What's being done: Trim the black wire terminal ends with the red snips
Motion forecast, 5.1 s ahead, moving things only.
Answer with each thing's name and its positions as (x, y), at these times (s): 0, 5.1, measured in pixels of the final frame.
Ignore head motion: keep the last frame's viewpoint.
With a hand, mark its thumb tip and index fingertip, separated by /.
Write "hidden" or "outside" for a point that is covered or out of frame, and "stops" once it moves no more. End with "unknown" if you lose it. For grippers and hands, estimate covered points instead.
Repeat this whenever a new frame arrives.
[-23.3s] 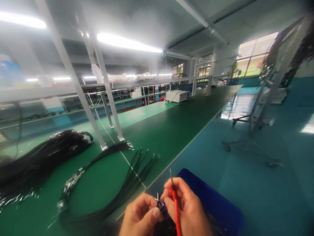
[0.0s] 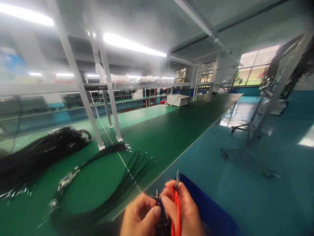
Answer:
small bunch of black wires with terminals: (160, 210) (167, 210)
left hand: (163, 204)/(156, 212) (150, 189)/(151, 190)

